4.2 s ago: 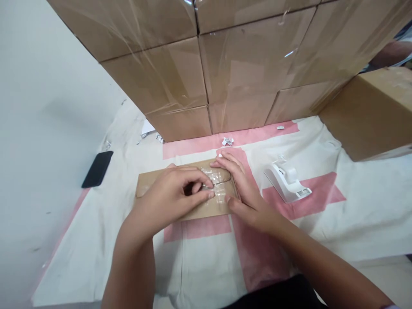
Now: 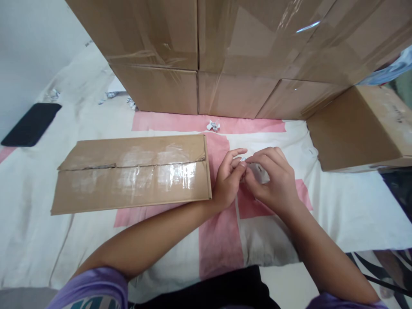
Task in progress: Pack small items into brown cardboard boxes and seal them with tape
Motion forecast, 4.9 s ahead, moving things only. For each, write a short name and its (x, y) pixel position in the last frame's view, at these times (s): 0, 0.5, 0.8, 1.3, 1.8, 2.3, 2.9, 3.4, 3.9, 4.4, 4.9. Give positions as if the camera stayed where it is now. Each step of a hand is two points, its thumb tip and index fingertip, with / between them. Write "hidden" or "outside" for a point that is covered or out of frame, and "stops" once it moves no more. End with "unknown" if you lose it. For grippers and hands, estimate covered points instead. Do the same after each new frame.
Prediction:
small white sticker label: (244, 163) (242, 160) (246, 160) (249, 160) (249, 159) (249, 168) (251, 170) (250, 166) (248, 163) (253, 164) (250, 165)
left hand: (249, 161)/(246, 153) (245, 162)/(247, 154) (249, 163)/(249, 154) (253, 164)/(252, 154) (251, 163)/(249, 155) (254, 169)/(250, 157) (249, 167)/(251, 158) (246, 166)/(242, 160) (245, 162)/(242, 159) (250, 165)/(250, 176) (246, 166)/(243, 176)
right hand: (248, 167)/(245, 166) (252, 162)/(249, 165) (255, 161)/(252, 165) (258, 160)/(256, 163) (259, 161)/(252, 160) (258, 169)/(249, 168) (259, 168)/(252, 171) (256, 166)/(250, 171) (256, 166)/(252, 168) (257, 167)/(259, 168) (254, 167)/(254, 171)

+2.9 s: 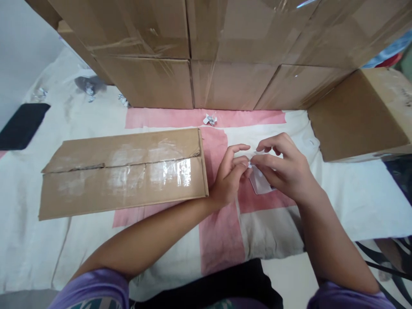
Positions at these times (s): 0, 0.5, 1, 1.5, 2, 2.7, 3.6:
small white sticker label: (250, 164) (248, 163) (248, 161) (252, 162) (250, 163) (262, 150) (257, 153)
left hand: (248, 162)/(249, 152) (245, 160)/(240, 154) (244, 157)/(240, 154) (249, 159)/(249, 170) (245, 160)/(242, 170) (239, 151)/(237, 162) (245, 154)/(251, 159)
right hand: (258, 162)/(251, 166) (255, 160)/(249, 166) (255, 159)/(251, 162) (257, 161)/(258, 162) (253, 161)/(253, 165) (264, 156)/(266, 152) (267, 149)/(267, 155)

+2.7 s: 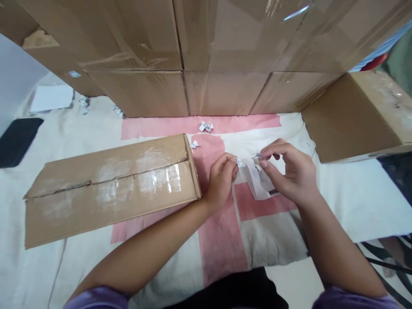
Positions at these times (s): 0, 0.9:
left hand: (236, 157)/(234, 169) (241, 160)/(248, 165)

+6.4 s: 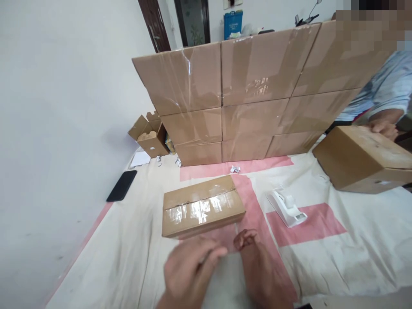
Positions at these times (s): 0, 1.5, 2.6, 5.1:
crumpled white sticker label: hidden (178, 161) (173, 162) (169, 156)
left hand: (218, 238)/(217, 243) (176, 165)/(180, 165) (168, 162)/(171, 163) (154, 158)/(157, 162)
right hand: (253, 236)/(245, 244) (189, 159)/(186, 167) (180, 170)/(177, 163) (171, 163)/(173, 164)

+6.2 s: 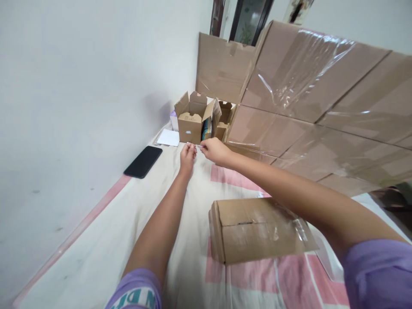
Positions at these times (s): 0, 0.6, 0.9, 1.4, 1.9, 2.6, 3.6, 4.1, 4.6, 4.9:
long taped brown cardboard box: (261, 230) (261, 230) (261, 230) (260, 240) stops
crumpled white sticker label: (199, 147) (296, 212) (284, 224) (274, 236) (272, 235) (274, 236) (280, 253) (283, 258) (280, 258) (284, 259)
left hand: (194, 144)/(194, 150) (198, 146)/(198, 152) (226, 159)/(224, 164) (268, 218)/(250, 203) (270, 219)/(250, 203) (273, 220)/(252, 204) (262, 223)/(248, 207) (263, 226)/(249, 209) stops
right hand: (202, 148)/(203, 154) (298, 215)/(294, 212) (285, 227)/(283, 225) (276, 240)/(276, 240) (275, 240)/(271, 239) (277, 236)/(272, 231) (282, 249)/(281, 251) (284, 260)/(287, 260) (282, 262)/(286, 268) (286, 258)/(287, 258)

